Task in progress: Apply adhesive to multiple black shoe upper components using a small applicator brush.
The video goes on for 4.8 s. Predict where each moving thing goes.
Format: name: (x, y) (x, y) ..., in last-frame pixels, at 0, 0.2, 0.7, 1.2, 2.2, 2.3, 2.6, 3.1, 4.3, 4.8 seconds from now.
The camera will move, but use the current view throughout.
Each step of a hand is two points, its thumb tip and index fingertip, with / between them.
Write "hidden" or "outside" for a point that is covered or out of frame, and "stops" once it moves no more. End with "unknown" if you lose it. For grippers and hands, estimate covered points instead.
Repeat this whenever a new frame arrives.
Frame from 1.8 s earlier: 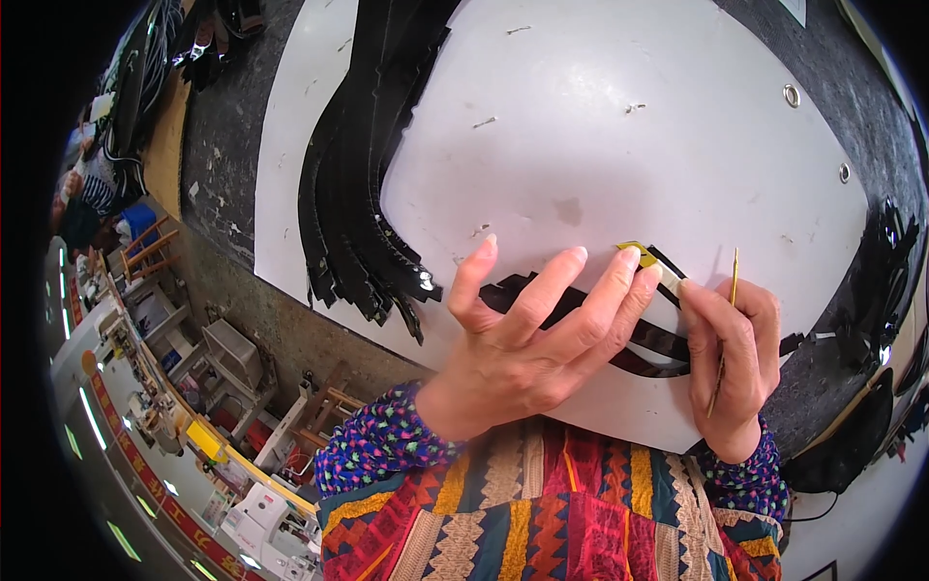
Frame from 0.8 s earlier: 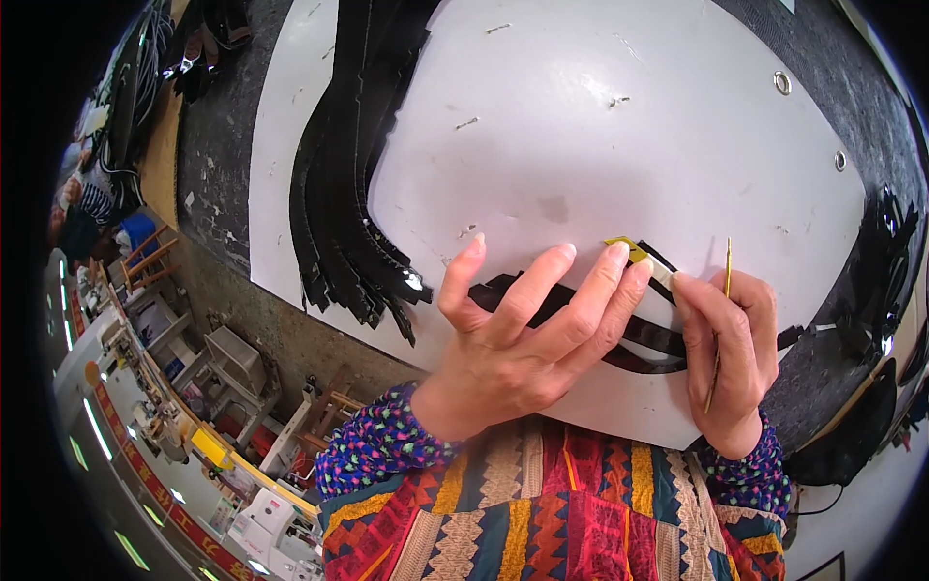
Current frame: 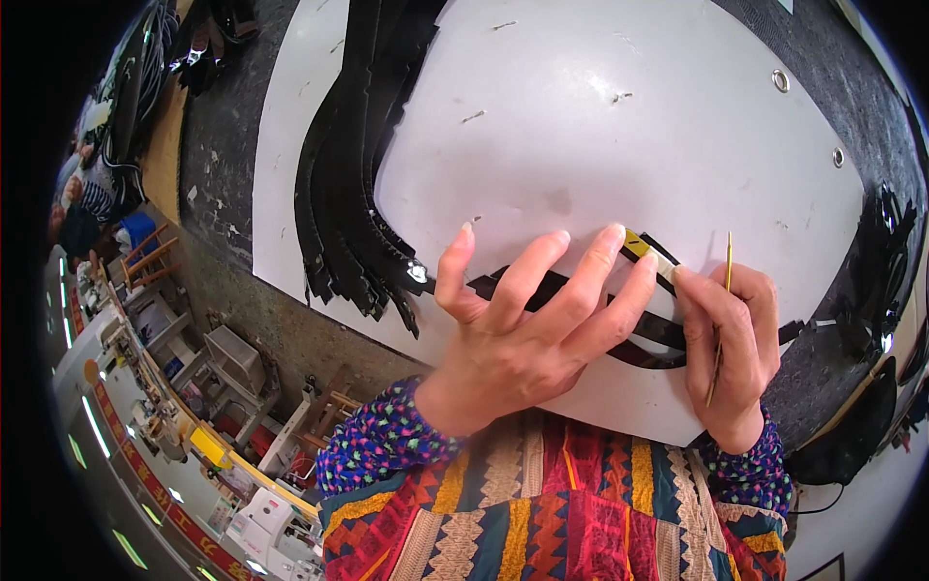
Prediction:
thin brass-colored applicator stick: (724, 318) (723, 316) (773, 263) (761, 276) (747, 279) (747, 280) (748, 277) (775, 273) (762, 283) (771, 277)
yellow template strip with tape: (666, 267) (665, 267) (680, 269) (695, 260) (688, 251) (688, 251) (685, 251) (701, 257) (710, 227) (722, 222)
left hand: (597, 300)/(632, 272) (592, 301)/(638, 267) (595, 286)/(645, 257) (619, 288)/(664, 258) (637, 297)/(658, 272) (637, 296)/(658, 271) (635, 299)/(657, 269) (624, 282)/(664, 250) (566, 290)/(611, 256) (545, 296)/(578, 266)
right hand: (685, 297)/(689, 268) (685, 294)/(690, 265) (724, 297)/(729, 252) (743, 253)/(707, 251) (720, 271)/(706, 259) (722, 271)/(707, 259) (717, 268)/(702, 261) (737, 258)/(738, 241) (726, 269)/(741, 246) (746, 258)/(756, 232)

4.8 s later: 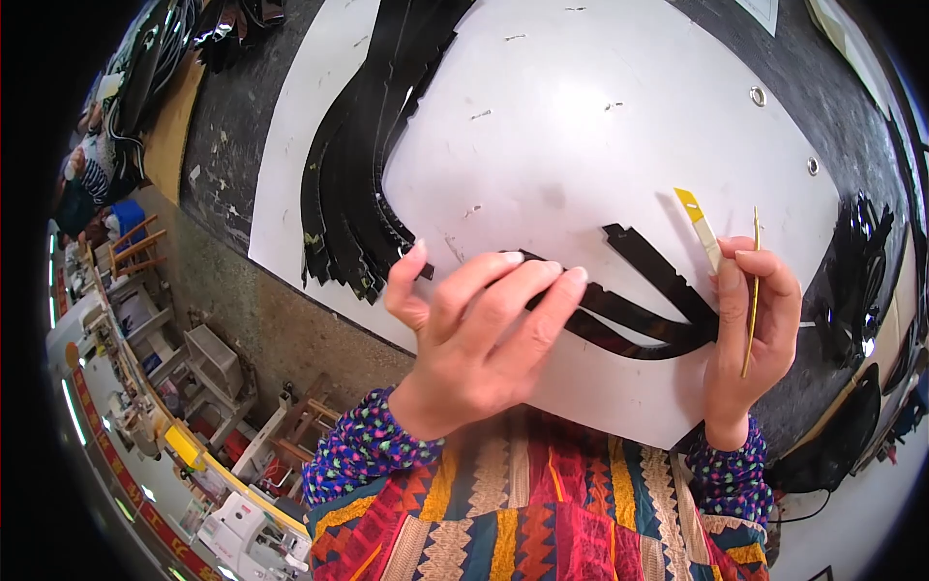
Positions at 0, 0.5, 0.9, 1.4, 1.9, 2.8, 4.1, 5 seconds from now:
thin brass-colored applicator stick: (755, 293) (742, 297) (685, 295) (663, 287) (659, 281) (655, 280) (637, 294) (642, 303)
yellow template strip with tape: (708, 241) (679, 242) (617, 254) (597, 251) (592, 252) (593, 253) (586, 254) (589, 260)
black three-pronged shoe upper piece: (643, 321) (640, 293) (619, 283) (577, 270) stops
left hand: (533, 307)/(568, 278) (505, 301)/(530, 260) (523, 297)/(559, 251) (530, 299)/(540, 263) (518, 294)/(542, 251) unknown
right hand: (731, 276)/(741, 251) (712, 278)/(715, 261) (648, 279)/(651, 265) (636, 269)/(628, 255) (629, 270)/(623, 254) (624, 270)/(618, 253) (619, 285)/(600, 268) (616, 293)/(604, 280)

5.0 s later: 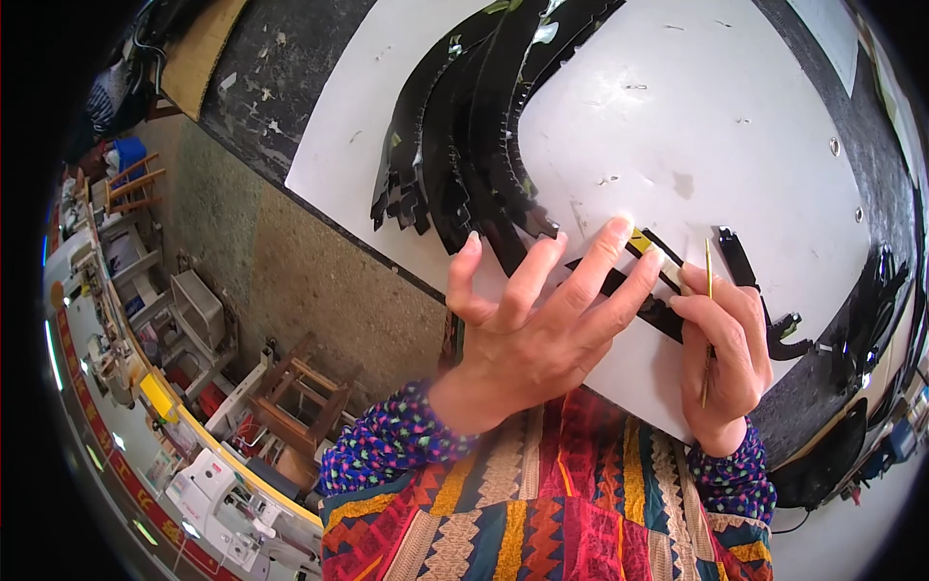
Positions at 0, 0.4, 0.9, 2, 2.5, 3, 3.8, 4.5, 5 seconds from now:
thin brass-colored applicator stick: (710, 317) (721, 336) (669, 373) (723, 319) (726, 315) stops
yellow template strip with tape: (669, 269) (671, 277) (650, 292) (669, 268) stops
left hand: (593, 298)/(638, 263) (599, 303)/(635, 270) (605, 304)/(615, 272) (586, 302)/(629, 257) (590, 300)/(629, 255) (591, 302)/(629, 253) (592, 303)/(627, 258) (590, 304)/(639, 262) (592, 301)/(640, 263)
right hand: (682, 303)/(686, 291) (682, 322)/(690, 318) (645, 377)/(636, 373) (700, 310)/(693, 287) (701, 303)/(696, 289) (699, 305)/(695, 284) (696, 306)/(692, 284) (701, 299)/(692, 285) (698, 307)/(687, 285)

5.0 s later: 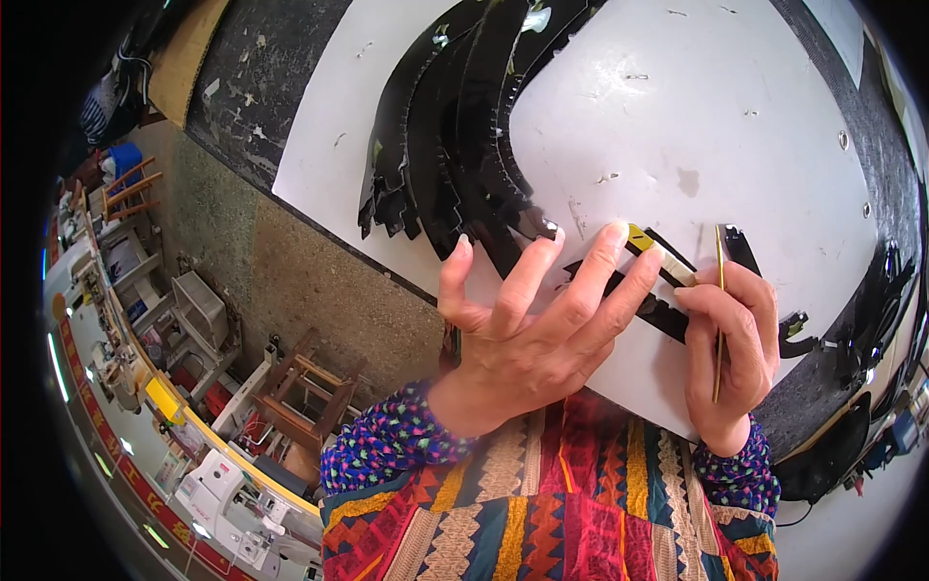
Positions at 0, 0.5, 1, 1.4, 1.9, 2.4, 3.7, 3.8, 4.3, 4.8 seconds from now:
thin brass-colored applicator stick: (721, 312) (720, 316) (715, 320) (779, 274) (726, 301) (724, 298) (732, 271) (729, 270) (726, 267) (712, 256)
yellow template strip with tape: (674, 266) (674, 267) (674, 267) (683, 271) (681, 274) (681, 271) (693, 233) (689, 232) (686, 229) (677, 221)
black three-pronged shoe upper piece: (688, 267) (688, 267) (688, 267) (688, 267) (688, 267) (688, 267) (688, 267) (688, 267) (688, 267) (668, 271)
left hand: (590, 302)/(638, 263) (590, 303)/(638, 263) (595, 300)/(639, 262) (602, 299)/(646, 265) (612, 306)/(651, 272) (619, 308)/(652, 273) (592, 299)/(627, 260) (589, 297)/(621, 259) (586, 288)/(593, 235) (589, 238)/(582, 217)
right hand: (699, 307)/(687, 286) (698, 310)/(688, 294) (693, 309)/(685, 298) (747, 308)/(756, 267) (730, 312)/(701, 292) (704, 298)/(692, 286) (703, 261)/(716, 243) (702, 259)/(713, 239) (694, 258)/(711, 240) (689, 247)/(706, 229)

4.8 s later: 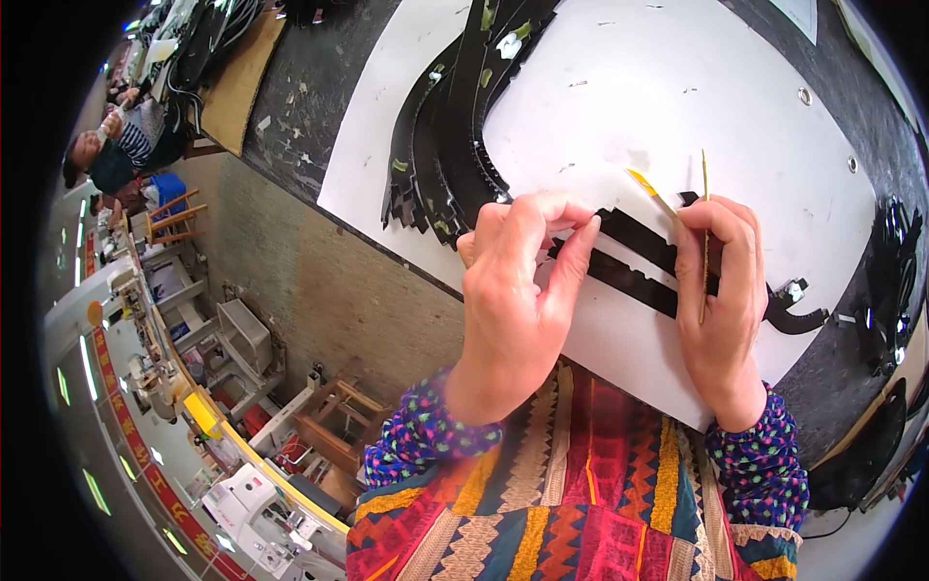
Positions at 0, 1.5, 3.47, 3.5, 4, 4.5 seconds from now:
thin brass-colored applicator stick: (705, 237) hidden (663, 268) (664, 269) (683, 294) (675, 284)
yellow template strip with tape: (666, 208) hidden (627, 261) (628, 262) (643, 271) (637, 266)
left hand: (583, 230)/(572, 210) (607, 206)/(588, 177) (550, 298)/(590, 265) stops

